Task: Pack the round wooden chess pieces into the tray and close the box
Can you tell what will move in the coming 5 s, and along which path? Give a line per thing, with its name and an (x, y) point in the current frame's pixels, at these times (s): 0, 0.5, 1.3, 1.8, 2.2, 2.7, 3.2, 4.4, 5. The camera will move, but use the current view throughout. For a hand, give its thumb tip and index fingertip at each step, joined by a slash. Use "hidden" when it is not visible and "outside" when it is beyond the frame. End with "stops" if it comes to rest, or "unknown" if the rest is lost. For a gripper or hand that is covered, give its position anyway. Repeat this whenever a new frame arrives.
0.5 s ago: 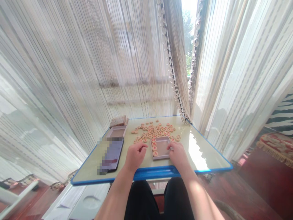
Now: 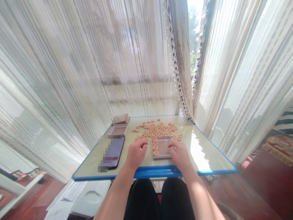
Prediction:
left hand: (144, 145)/(147, 144) (156, 123)/(158, 120) (154, 125)/(155, 126) (154, 125)/(156, 125) (152, 126)/(156, 125) (153, 124)/(156, 124) (153, 125)/(156, 124) (149, 120)/(152, 120) (148, 119)/(151, 118)
right hand: (174, 148)/(168, 148) (172, 148)/(169, 147) (160, 133)/(157, 131) (164, 124)/(162, 124) (158, 126)/(157, 127) (159, 127)/(159, 126) (160, 127)/(159, 127) (161, 126)/(161, 127) (165, 125)/(162, 124)

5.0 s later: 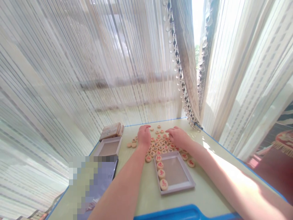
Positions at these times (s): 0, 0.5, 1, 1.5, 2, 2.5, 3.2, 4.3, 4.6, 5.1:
round wooden chess piece with red character: hidden hidden hidden (164, 135) (162, 134) (164, 130) (168, 150) (166, 158) (166, 159) (166, 163)
left hand: (147, 129)/(151, 127) (157, 132)/(154, 131) (156, 134)/(157, 133) (152, 133)/(156, 132) (156, 136)/(160, 134) (165, 133)/(163, 132) (153, 153)/(157, 151) (155, 154)/(159, 155) stops
right hand: (169, 134)/(165, 133) (169, 135)/(167, 136) (165, 137)/(164, 138) (165, 136)/(162, 137) (164, 135)/(163, 134) (166, 132)/(166, 131) (171, 155)/(165, 149) (167, 160)/(165, 160) (168, 160)/(165, 160) (169, 168)/(164, 171)

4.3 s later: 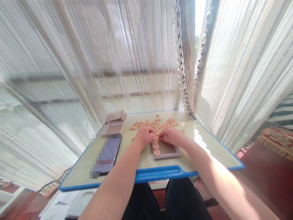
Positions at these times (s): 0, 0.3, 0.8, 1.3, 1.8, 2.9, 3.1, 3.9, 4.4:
left hand: (152, 133)/(155, 135) (151, 133)/(155, 135) (152, 133)/(155, 135) (151, 133)/(155, 135) (150, 132)/(154, 135) (150, 132)/(154, 134) (149, 132)/(153, 134) (152, 118)/(151, 123) (149, 122)/(149, 123)
right hand: (161, 139)/(159, 139) (161, 138)/(159, 139) (162, 144)/(158, 146) (163, 143)/(159, 144) (159, 140)/(157, 141) (169, 128)/(165, 126) (170, 128)/(166, 127) (169, 129)/(164, 130) (165, 123)/(161, 122)

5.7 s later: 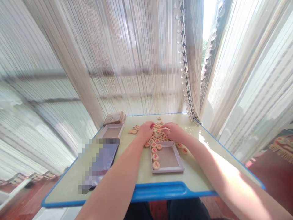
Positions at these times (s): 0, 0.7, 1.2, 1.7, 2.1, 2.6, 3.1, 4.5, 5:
left hand: (153, 128)/(155, 125) (156, 127)/(161, 122) (160, 127)/(161, 122) (153, 125)/(151, 123) (153, 128)/(154, 128) (150, 128)/(153, 124) (153, 129)/(154, 130) (151, 129)/(155, 129) (150, 127)/(151, 124)
right hand: (163, 129)/(160, 129) (160, 127)/(159, 124) (163, 125)/(162, 122) (167, 126)/(167, 124) (167, 126)/(166, 126) (174, 126)/(173, 125) (171, 127)/(170, 126) (178, 127)/(176, 126) (164, 128)/(162, 129)

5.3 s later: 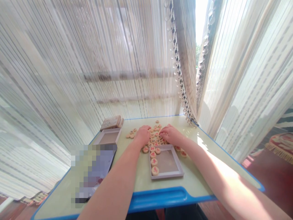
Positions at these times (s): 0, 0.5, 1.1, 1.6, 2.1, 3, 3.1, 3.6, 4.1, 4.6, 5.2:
left hand: (149, 132)/(151, 129) (155, 135)/(153, 137) (152, 135)/(156, 135) (145, 131)/(144, 128) (147, 133)/(146, 132) (142, 134)/(145, 133) (142, 135)/(144, 134) (142, 134)/(146, 132) (145, 134)/(149, 134) (147, 134)/(148, 135) (149, 134)/(150, 134)
right hand: (160, 134)/(159, 136) (160, 134)/(159, 135) (161, 134)/(159, 136) (159, 135)/(157, 133) (158, 134)/(154, 130) (158, 133)/(155, 134) (158, 134)/(156, 134) (158, 135)/(157, 136) (158, 134)/(157, 136) (157, 136)/(157, 138) (158, 138)/(158, 140)

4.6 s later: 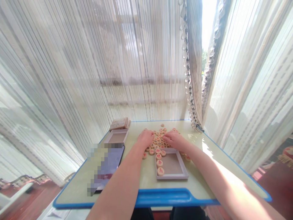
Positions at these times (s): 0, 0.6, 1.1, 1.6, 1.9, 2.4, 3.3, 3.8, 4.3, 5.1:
round wooden chess piece: hidden hidden hidden hidden hidden hidden hidden (166, 131) (164, 135) (164, 146)
left hand: (153, 135)/(154, 136) (155, 135)/(155, 136) (155, 136)/(156, 133) (155, 136)/(157, 134) (154, 137)/(156, 137) (159, 138)/(160, 139) (160, 137)/(159, 137) (160, 135)/(160, 134) (164, 136)/(164, 134) (157, 134)/(161, 133)
right hand: (163, 137)/(163, 139) (164, 139)/(163, 141) (164, 138)/(163, 140) (166, 135)/(166, 139) (178, 128)/(180, 133) (174, 132)/(174, 136) (171, 134)/(172, 132) (167, 135)/(165, 133) (166, 138)/(163, 134) (165, 146)/(164, 143)

